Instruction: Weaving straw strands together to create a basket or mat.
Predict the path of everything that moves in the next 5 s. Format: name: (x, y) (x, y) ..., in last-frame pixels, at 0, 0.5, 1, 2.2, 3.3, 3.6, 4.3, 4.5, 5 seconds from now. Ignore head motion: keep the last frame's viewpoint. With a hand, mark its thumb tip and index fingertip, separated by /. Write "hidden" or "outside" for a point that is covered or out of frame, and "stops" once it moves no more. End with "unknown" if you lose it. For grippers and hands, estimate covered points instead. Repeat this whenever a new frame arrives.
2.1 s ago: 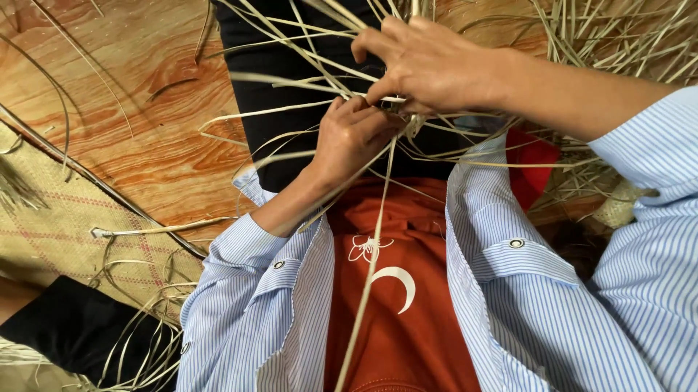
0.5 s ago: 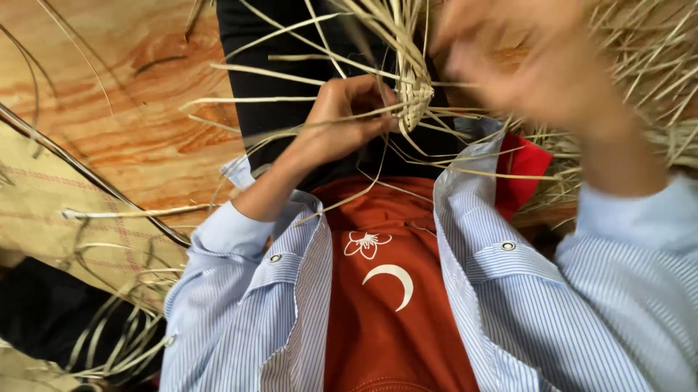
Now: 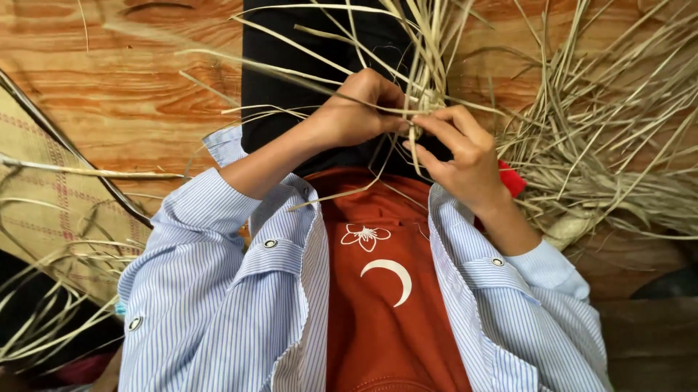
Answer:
small woven straw basket with loose strands: (423, 107) (424, 118) (419, 118) (427, 110) (420, 93) (423, 86) (422, 84) (418, 86) (416, 80)
left hand: (401, 128)/(406, 124) (400, 129)/(406, 121) (402, 132)/(407, 140) (410, 127)/(412, 130) (405, 111)/(416, 104) (403, 106)/(422, 106) (407, 101)/(409, 94) (407, 100)/(410, 60) (414, 85)/(406, 43)
right hand: (413, 142)/(416, 115) (423, 128)/(421, 121) (422, 120)/(422, 123) (422, 135)/(416, 134) (433, 90)/(437, 79) (437, 89)/(438, 76) (416, 118)/(460, 103) (420, 125)/(458, 112) (452, 162)/(434, 153)

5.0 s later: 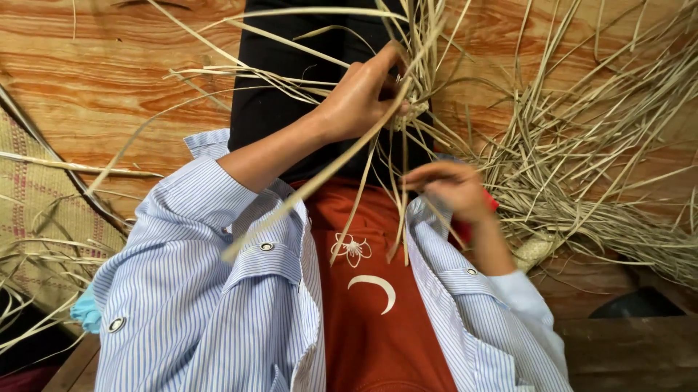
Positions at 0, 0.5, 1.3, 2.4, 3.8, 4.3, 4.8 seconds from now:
small woven straw basket with loose strands: (410, 103) (419, 89) (420, 92) (413, 101) (413, 108) (411, 103) (418, 109)
left hand: (407, 107)/(405, 70) (408, 119)/(418, 67) (420, 107)/(414, 104) (398, 105)/(394, 99) (394, 120)/(393, 96) (407, 125)/(402, 92) (409, 119)/(415, 88)
right hand: (430, 180)/(415, 171) (427, 108)/(425, 99) (422, 105)/(419, 92) (405, 105)/(414, 105) (394, 138)/(403, 130) (404, 133)/(408, 126) (418, 117)/(419, 116)

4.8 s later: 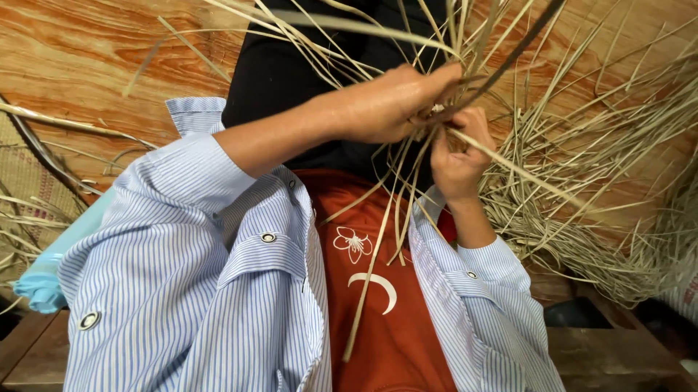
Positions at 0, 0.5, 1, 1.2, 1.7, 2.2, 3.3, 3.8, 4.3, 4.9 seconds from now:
small woven straw basket with loose strands: (441, 111) (440, 120) (436, 118) (438, 109) (445, 107) (453, 93) (460, 75) (462, 71) (466, 71) (462, 64)
left hand: (432, 121)/(450, 90) (422, 117)/(429, 90) (417, 116)/(426, 98) (419, 123)/(438, 100) (428, 129)/(444, 84) (437, 104)/(454, 82) (446, 90)/(475, 50) (437, 85)/(478, 43) (450, 82)/(461, 45) (451, 87)/(464, 45)
right hand: (433, 118)/(436, 118) (420, 143)/(424, 144) (419, 150)/(419, 144) (443, 135)/(440, 133) (436, 133)/(432, 123) (478, 117)/(484, 105) (463, 93)/(463, 82) (463, 91)/(485, 65) (458, 114)/(496, 74) (396, 167)/(380, 156)

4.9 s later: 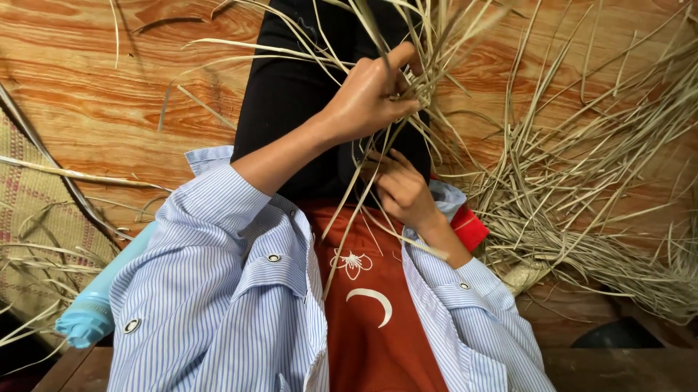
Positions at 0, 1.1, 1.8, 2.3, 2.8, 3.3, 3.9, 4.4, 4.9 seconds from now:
small woven straw basket with loose strands: (420, 89) (423, 97) (422, 98) (406, 103) (392, 104) (403, 99) (393, 107) stops
left hand: (416, 109)/(418, 73) (413, 102)/(405, 78) (421, 116)/(418, 104) (399, 131)/(390, 102) (311, 166)/(320, 127) (381, 111)/(382, 104) (377, 110)/(371, 110) (367, 113)/(369, 122) (378, 118)/(378, 122)
right hand: (384, 186)/(367, 178) (429, 127)/(435, 120) (429, 102)/(426, 83) (398, 97)/(402, 92) (393, 92)/(397, 88) (395, 89)/(395, 105) (396, 113)/(393, 101) (384, 126)/(386, 125) (386, 136)/(389, 120)

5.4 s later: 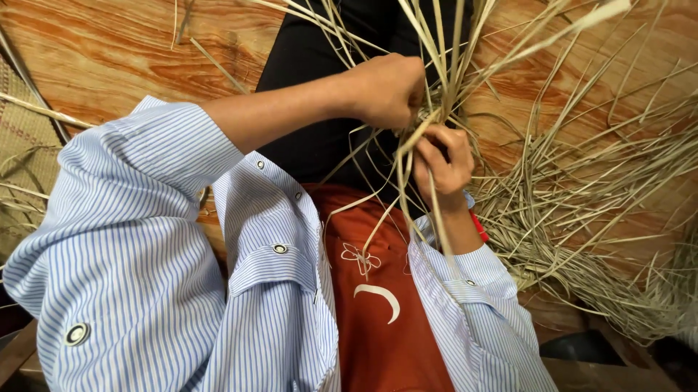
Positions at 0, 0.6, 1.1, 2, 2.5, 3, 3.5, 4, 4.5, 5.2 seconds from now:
small woven straw basket with loose strands: (432, 115) (435, 118) (437, 117) (444, 115) (440, 118) (436, 107) (445, 71) (469, 119) (455, 112) (461, 101)
left hand: (404, 116)/(406, 116) (414, 121)/(410, 126) (419, 120)/(414, 128) (430, 131)/(433, 132) (431, 125)/(443, 121) (429, 115)/(431, 91) (435, 52)/(440, 26) (461, 136)/(471, 108) (441, 124)/(476, 90) (447, 120)/(464, 92)
right hand: (416, 136)/(416, 134) (440, 125)/(449, 122) (424, 155)/(425, 136) (443, 117)/(450, 115) (431, 137)/(448, 124) (398, 176)/(397, 167) (569, 179)/(592, 179) (484, 126)/(488, 124) (441, 134)/(464, 126) (480, 165)/(488, 145)

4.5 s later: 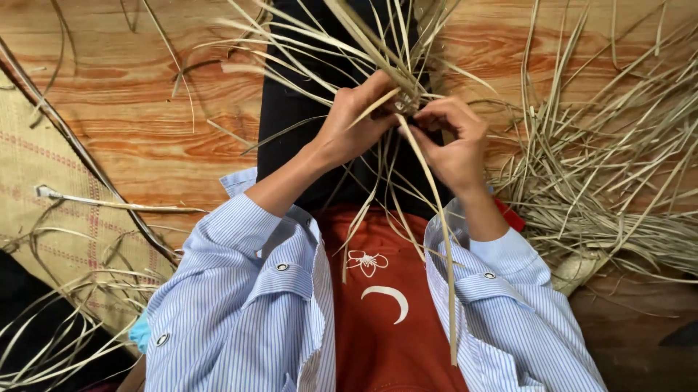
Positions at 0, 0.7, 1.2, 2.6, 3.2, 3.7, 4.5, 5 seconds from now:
left hand: (399, 121)/(407, 84) (403, 116)/(401, 89) (405, 114)/(399, 103) (257, 221)/(285, 217) (399, 121)/(401, 107) (389, 123)/(398, 108) (392, 120)/(377, 119) (389, 127)/(382, 117)
right hand: (404, 130)/(420, 115) (457, 143)/(454, 122) (420, 106)/(410, 92) (399, 116)/(407, 97) (413, 109)/(407, 104) (406, 103)/(408, 101) (397, 120)/(399, 119) (399, 136)/(401, 132)

